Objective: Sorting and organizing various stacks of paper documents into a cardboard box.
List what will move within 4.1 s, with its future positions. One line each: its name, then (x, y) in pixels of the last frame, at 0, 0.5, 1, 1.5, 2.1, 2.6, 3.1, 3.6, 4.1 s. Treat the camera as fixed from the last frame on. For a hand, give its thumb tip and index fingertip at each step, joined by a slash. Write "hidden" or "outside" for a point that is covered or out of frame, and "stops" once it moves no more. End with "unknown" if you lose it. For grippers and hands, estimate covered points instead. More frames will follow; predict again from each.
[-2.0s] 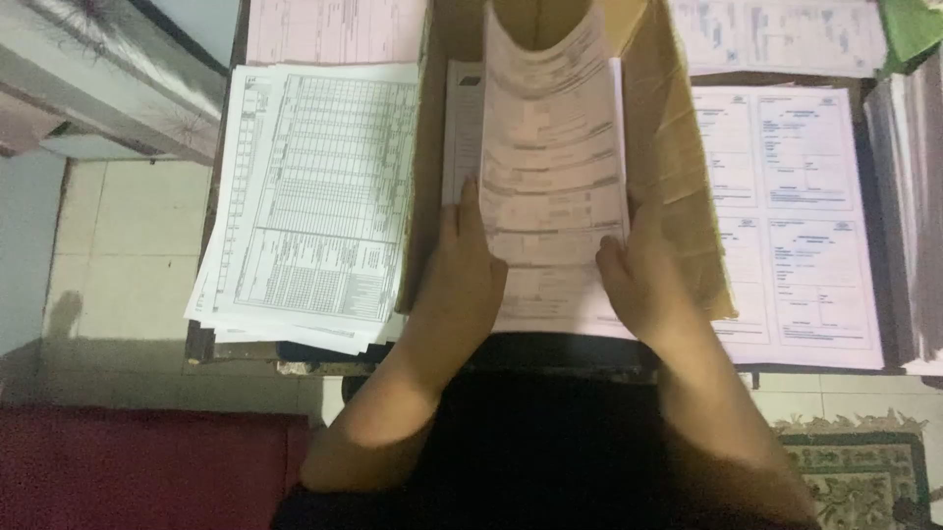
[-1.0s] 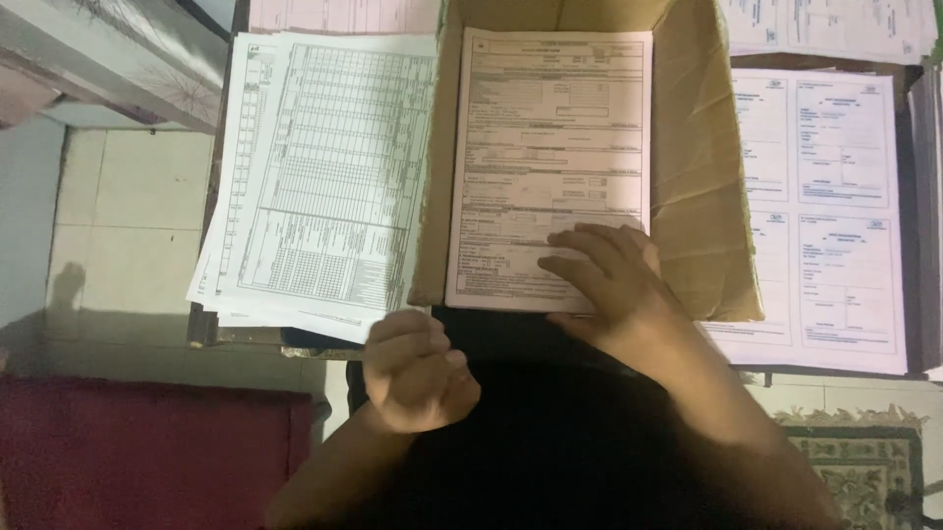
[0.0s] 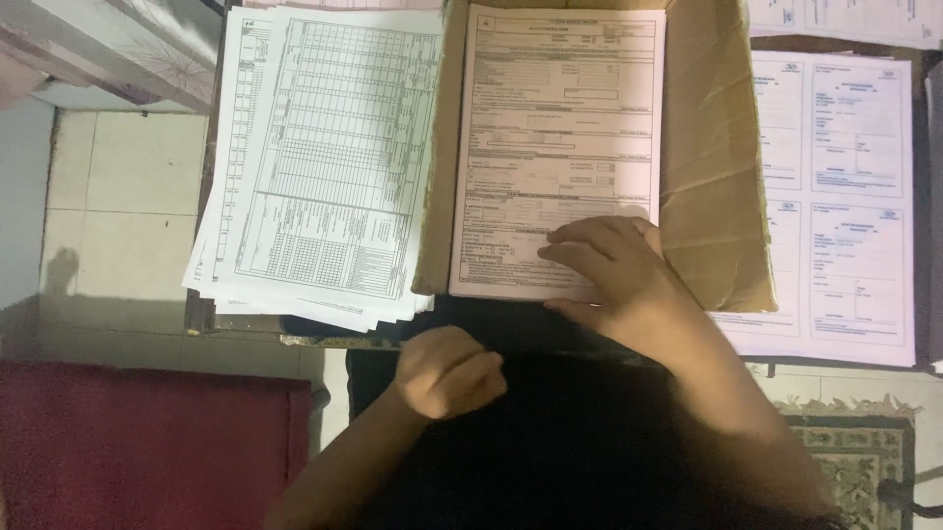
stack of four-panel blue-printed forms: (813, 206) (813, 206) (813, 206) (813, 206) (813, 206) (813, 206) (813, 207) (836, 193) hidden
left hand: (496, 353)/(495, 358) (516, 290)/(518, 296) (457, 358)/(394, 327) (462, 329)/(462, 230) (498, 380)/(502, 380) (542, 353)/(555, 343) (543, 348)/(556, 335) (548, 345)/(565, 331) (719, 207)/(655, 42)
right hand: (542, 308)/(543, 255) (563, 282)/(564, 270) (656, 334)/(651, 320) (730, 342)/(711, 247) (887, 277)/(921, 233) (857, 296)/(901, 268) (859, 305)/(925, 259) (940, 282)/(934, 283) unknown

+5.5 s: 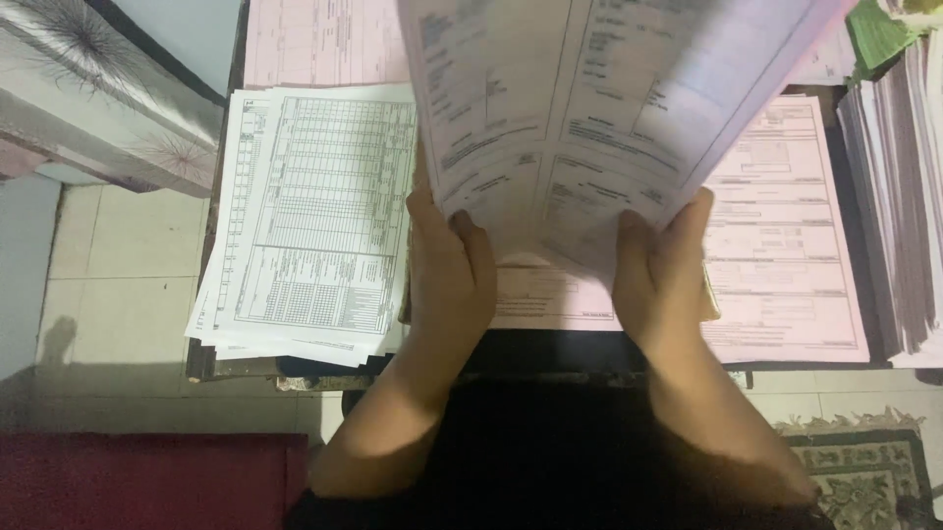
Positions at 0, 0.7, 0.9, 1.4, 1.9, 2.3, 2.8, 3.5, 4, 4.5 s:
open cardboard box: (560, 243) (560, 243) (560, 243) (560, 243) (540, 168) (549, 169) stops
stack of four-panel blue-printed forms: (575, 125) (530, 220) (525, 212) (531, 191) (530, 193) (531, 196) stops
stack of pink printed forms: (774, 236) (774, 236) (774, 236) (774, 236) (774, 236) (774, 236) (774, 236) (774, 213) (768, 155) (761, 82)
left hand: (460, 213)/(435, 156) (453, 277)/(452, 201) (404, 309)/(414, 250) (426, 307)/(390, 240) (445, 334)/(431, 244) (456, 324)/(432, 244) (467, 344)/(425, 297) (456, 342)/(418, 296) (457, 325)/(440, 292) (545, 202)/(470, 81)
right hand: (630, 225)/(647, 173) (549, 324)/(550, 245) (532, 355)/(497, 274) (629, 314)/(650, 341) (671, 328)/(664, 247) (668, 329)/(663, 244) (823, 273)/(869, 242) (817, 248)/(837, 245) unknown

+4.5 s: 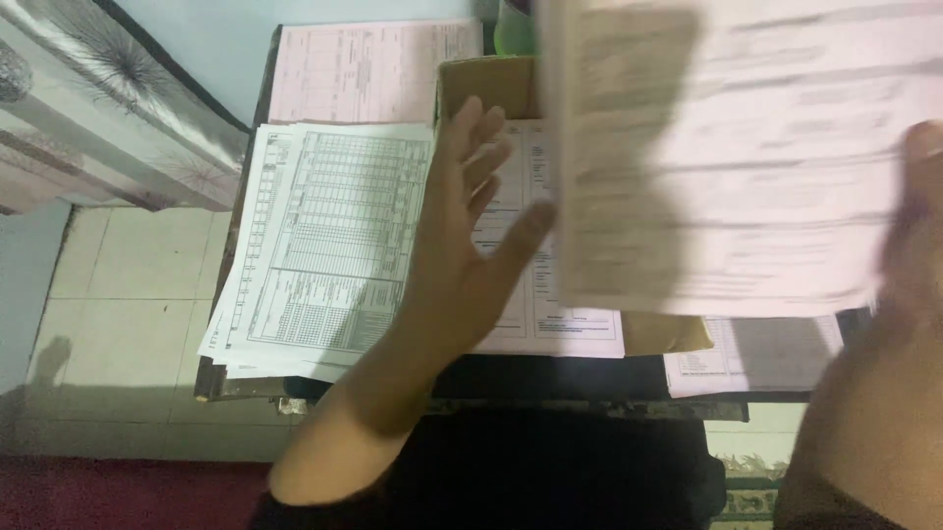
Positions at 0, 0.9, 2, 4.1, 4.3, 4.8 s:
stack of pink printed forms: (729, 125) (597, 154) (716, 143) hidden (932, 248) (726, 246)
stack of blue-lined table forms: hidden hidden (567, 182) (453, 138) (449, 137) (475, 148)
left hand: (545, 216)/(482, 114) (450, 216)/(460, 194) (534, 248)/(504, 180) (395, 179)/(418, 212) (397, 185)/(420, 214) (428, 209)/(444, 237)
right hand: (915, 148)/(886, 138) (677, 238)/(702, 174) (673, 226)/(750, 183) unknown

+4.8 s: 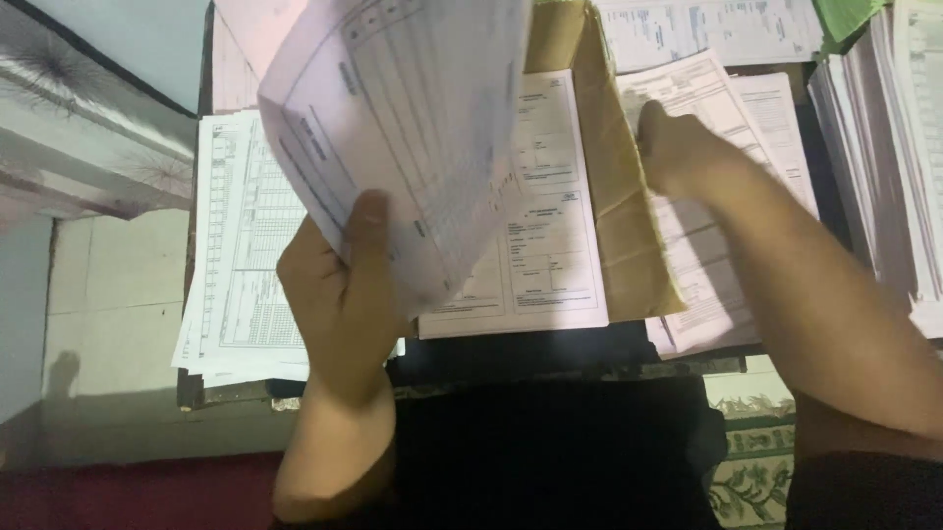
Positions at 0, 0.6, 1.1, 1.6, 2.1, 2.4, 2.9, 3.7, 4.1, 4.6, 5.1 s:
stack of pink printed forms: (715, 206) (715, 187) (715, 187) (715, 187) (715, 187) (715, 187) (715, 187) (715, 187) (711, 201) (729, 199) (722, 197)
stack of blue-lined table forms: (413, 132) (480, 113) (536, 134) (537, 121) (501, 149) (488, 212) (496, 195) (503, 186) stops
left hand: (369, 205)/(395, 231) (383, 177)/(400, 192) (411, 200)/(408, 257) (420, 212)/(399, 137) (438, 235)/(386, 154) (402, 295)/(388, 272) (408, 318)/(375, 272) (427, 348)/(371, 278) (426, 353)/(375, 304) (421, 351)/(379, 306) (418, 346)/(379, 303)
right hand: (640, 153)/(650, 135) (625, 114)/(645, 114) (666, 180)/(685, 153) (610, 223)/(624, 156) (581, 223)/(614, 103) (532, 303)/(544, 213) (495, 341)/(482, 262) (775, 247)/(779, 197) (744, 229)/(798, 199) (796, 210)/(807, 184) (800, 214)/(814, 177)

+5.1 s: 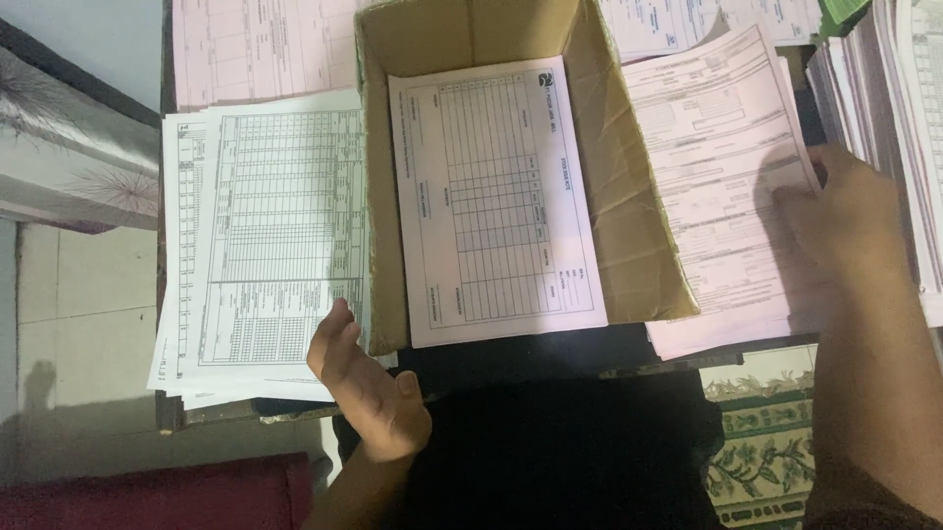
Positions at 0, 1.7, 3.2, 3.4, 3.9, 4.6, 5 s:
stack of pink printed forms: (719, 184) (691, 102) (527, 169) (501, 163) (502, 156) (514, 139) (487, 190)
left hand: (403, 364)/(357, 324) (481, 206)/(533, 170) (403, 224)/(388, 141) (390, 214)/(374, 144) (384, 224)/(332, 168) (429, 257)/(403, 217) (425, 278)/(386, 216)
right hand: (801, 200)/(816, 160) (853, 91)/(887, 15) (666, 140)/(642, 83) (627, 137)/(611, 94) (625, 174)/(657, 80) (593, 230)/(610, 177) (601, 276)/(611, 146)

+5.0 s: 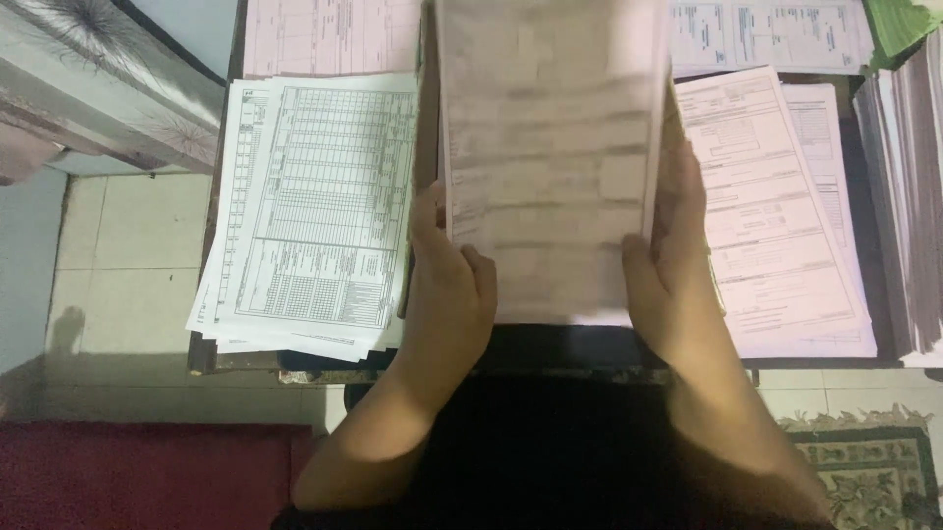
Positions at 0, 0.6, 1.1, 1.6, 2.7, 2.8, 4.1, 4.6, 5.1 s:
open cardboard box: (557, 169) (557, 169) (557, 169) (562, 153) (575, 153) stops
stack of pink printed forms: (550, 155) (531, 189) (536, 187) (542, 188) stops
thin stack of pink printed forms: (763, 209) (763, 209) (763, 209) (763, 209) (763, 209) (763, 209) (777, 200) (864, 134) (808, 173)
left hand: (469, 245)/(442, 182) (413, 317)/(385, 276) (382, 354)/(340, 280) (435, 330)/(407, 250) (511, 379)/(515, 384) (515, 353)/(524, 361) (526, 353)/(533, 344) (543, 362)/(554, 347) (586, 221)/(545, 123)
right hand: (636, 256)/(662, 131) (539, 343)/(520, 270) (697, 367)/(758, 368) (671, 323)/(700, 246) (803, 244)/(847, 219) (786, 242)/(831, 230) (810, 206)/(844, 192) outside unknown

